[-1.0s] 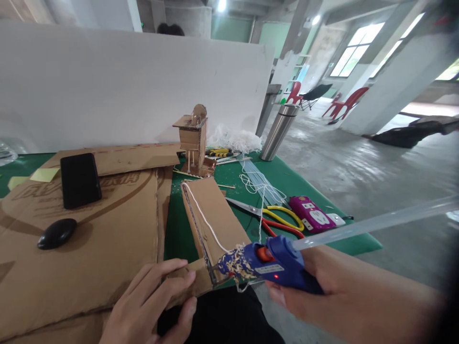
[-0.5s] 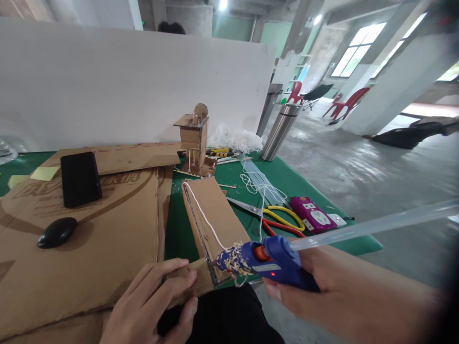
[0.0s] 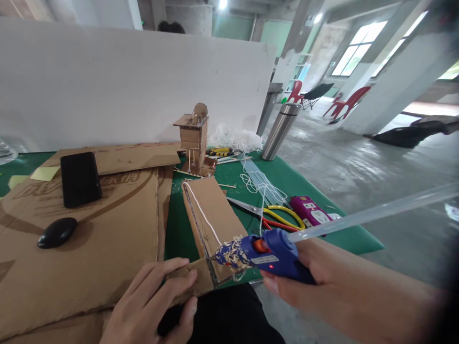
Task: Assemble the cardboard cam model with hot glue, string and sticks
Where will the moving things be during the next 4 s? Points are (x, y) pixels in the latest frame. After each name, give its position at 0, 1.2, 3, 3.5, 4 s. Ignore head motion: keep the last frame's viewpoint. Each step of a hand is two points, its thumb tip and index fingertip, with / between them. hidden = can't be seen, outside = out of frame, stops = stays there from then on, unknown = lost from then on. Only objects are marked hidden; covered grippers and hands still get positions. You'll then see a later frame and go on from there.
blue hot glue gun: (267, 254) (295, 215) (301, 173) (288, 168) (288, 170)
right hand: (265, 274)/(276, 280) (289, 236)/(301, 248) (294, 168)/(294, 175) (286, 168)/(287, 172) (286, 170)/(288, 173)

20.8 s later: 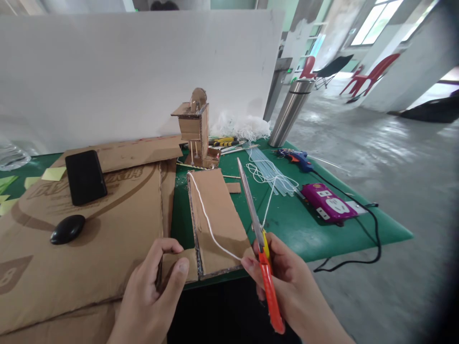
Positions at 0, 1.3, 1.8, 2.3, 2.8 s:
red and yellow scissors: (262, 248) (285, 193) (330, 200) (275, 167) (252, 182)
small cardboard scrap: (179, 266) (152, 243) (155, 244) (158, 245) (160, 243)
white string: (217, 245) (235, 225) (236, 226) (234, 189) (225, 183)
left hand: (180, 257)/(178, 256) (149, 245)/(151, 240) (151, 245)/(152, 238) (155, 246)/(154, 245) (157, 246)/(157, 239)
right hand: (240, 254)/(253, 257) (263, 201)/(271, 220) (298, 210)/(309, 231) (259, 178)/(269, 181) (253, 190)/(258, 192)

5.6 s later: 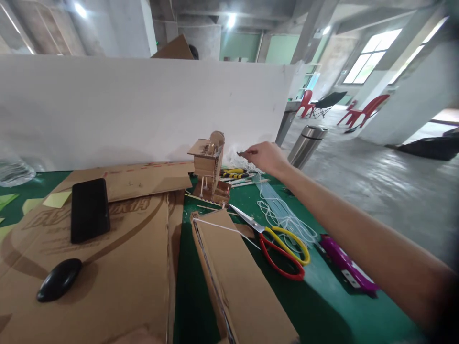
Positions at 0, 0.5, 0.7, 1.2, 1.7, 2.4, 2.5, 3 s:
cardboard box model with base flap: (237, 282) (237, 282) (237, 282) (238, 288) (237, 294) (231, 249) (225, 245) (222, 247)
white string: (235, 230) (235, 230) (235, 230) (235, 230) (235, 230) (257, 198) (258, 217) (250, 226)
right hand: (243, 154)/(245, 160) (229, 152)/(233, 153) (234, 150)/(240, 155) (218, 278)/(234, 222) (204, 277)/(223, 217) (253, 274)/(257, 202) (248, 273)/(257, 202) (257, 277)/(250, 205)

